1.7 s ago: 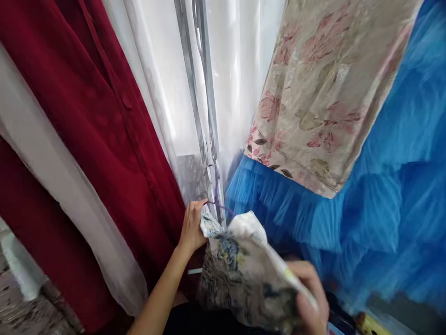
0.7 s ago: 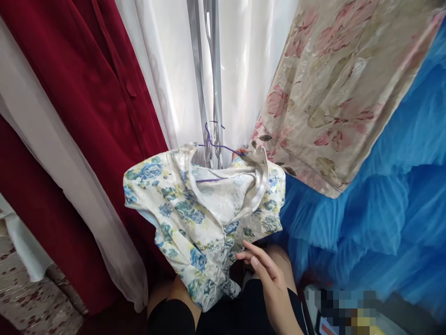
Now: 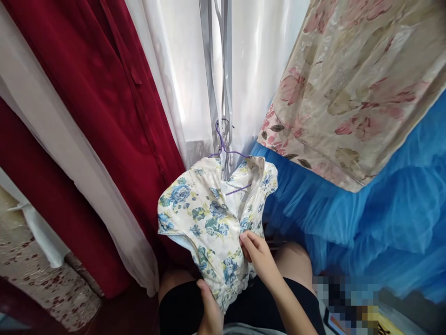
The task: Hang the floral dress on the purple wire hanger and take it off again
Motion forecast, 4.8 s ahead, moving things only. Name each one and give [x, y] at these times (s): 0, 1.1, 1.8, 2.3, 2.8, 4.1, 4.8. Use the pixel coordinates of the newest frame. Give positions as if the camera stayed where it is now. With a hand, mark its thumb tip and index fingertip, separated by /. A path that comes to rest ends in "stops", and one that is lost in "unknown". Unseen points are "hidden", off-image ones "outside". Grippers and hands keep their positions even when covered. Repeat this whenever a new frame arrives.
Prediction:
white and blue floral dress: [217, 226] [224, 213] [231, 215] [219, 207] [237, 213] [276, 258] [232, 230]
left hand: [215, 269]/[220, 254] [235, 248]/[234, 256] [220, 195]/[221, 182] [186, 155]/[191, 160] [179, 204]/[175, 203] [264, 281]/[263, 282] [210, 226]/[202, 236]
right hand: [241, 233]/[244, 249] [221, 189]/[222, 202] [230, 175]/[228, 185] [226, 195]/[230, 205] [230, 214]/[231, 225] [269, 222]/[272, 217] [238, 165]/[244, 172]

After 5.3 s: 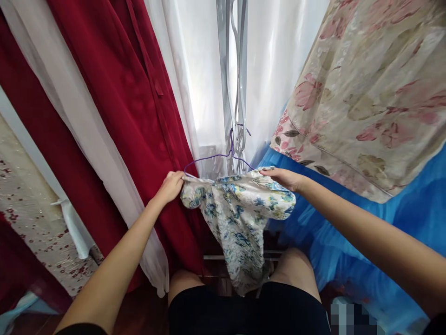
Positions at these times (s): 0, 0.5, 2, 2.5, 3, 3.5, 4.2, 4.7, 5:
white and blue floral dress: [237, 219] [240, 222] [200, 271] [248, 219] [235, 218] [237, 228] [234, 223] [250, 204] [248, 206]
purple wire hanger: [226, 163] [226, 163] [220, 205] [269, 157] [247, 165] [251, 159] stops
left hand: [187, 181]/[188, 181] [197, 160]/[197, 164] [265, 202]/[269, 180] unknown

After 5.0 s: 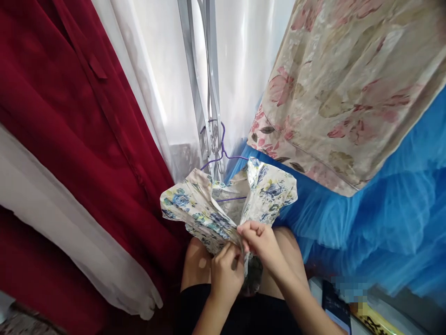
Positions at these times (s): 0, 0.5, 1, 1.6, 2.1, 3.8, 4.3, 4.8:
white and blue floral dress: [229, 216] [229, 220] [238, 222] [233, 223] [242, 219] [269, 293] [285, 307] [282, 285]
left hand: [238, 254]/[244, 258] [247, 274]/[253, 271] [235, 197]/[240, 193] [163, 174]/[163, 174] [191, 228]/[190, 228] [232, 299]/[237, 298] [232, 305]/[222, 295] [198, 263]/[208, 262]
right hand: [237, 229]/[245, 245] [239, 181]/[238, 191] [245, 197]/[249, 205] [234, 207]/[240, 214] [254, 217]/[254, 223] unknown

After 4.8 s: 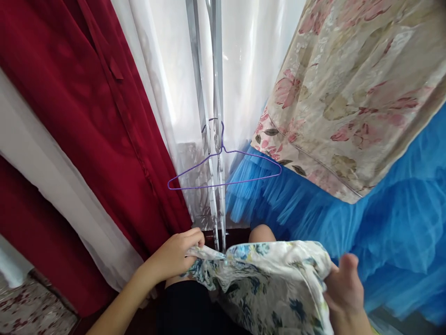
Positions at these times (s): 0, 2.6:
white and blue floral dress: [268, 284] [226, 234]
left hand: [190, 254]/[199, 253] [162, 190]/[169, 192]
right hand: [311, 255]/[289, 255] [282, 180]/[263, 185]

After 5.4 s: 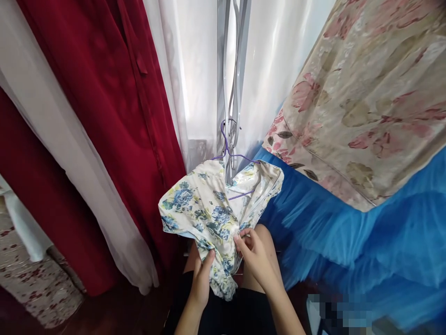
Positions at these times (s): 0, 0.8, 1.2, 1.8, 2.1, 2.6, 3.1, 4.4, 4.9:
white and blue floral dress: [217, 221] [223, 212] [221, 212] [219, 209] [225, 213] [214, 207] [231, 220] [265, 268] [259, 234]
left hand: [210, 251]/[208, 240] [227, 245]/[233, 246] [227, 247]/[228, 253] [228, 245]/[229, 243] [225, 185]/[230, 179] [147, 149]/[154, 153] [190, 205]/[192, 211] [249, 262]/[249, 259] [245, 216]/[238, 213]
right hand: [235, 235]/[239, 239] [231, 239]/[231, 250] [228, 234]/[230, 249] [230, 176]/[229, 184] [231, 183]/[232, 192] [221, 203]/[227, 213] [234, 229]/[237, 243] [286, 245]/[273, 245] [296, 224]/[287, 207]

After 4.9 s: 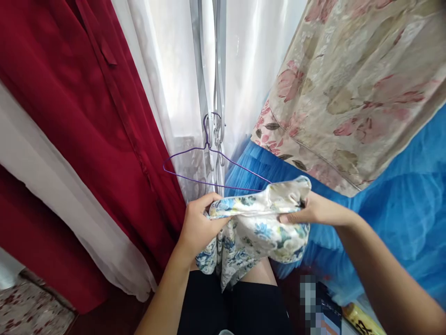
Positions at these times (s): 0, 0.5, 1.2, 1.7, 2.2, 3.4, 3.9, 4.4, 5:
white and blue floral dress: [251, 231] [238, 217] [225, 214] [223, 215] [215, 225] [128, 281] [212, 206] [219, 217] [218, 219]
purple wire hanger: [211, 166] [211, 166] [211, 166] [211, 166] [211, 166] [166, 198] [233, 143] [225, 162] [226, 162]
left hand: [236, 213]/[228, 211] [219, 213]/[216, 205] [166, 197]/[169, 194] [180, 155]/[184, 158] [166, 162]/[172, 161] [222, 157]/[219, 149] unknown
right hand: [287, 216]/[278, 199] [253, 155]/[251, 159] [238, 164]/[238, 166] [239, 165]/[239, 172] unknown

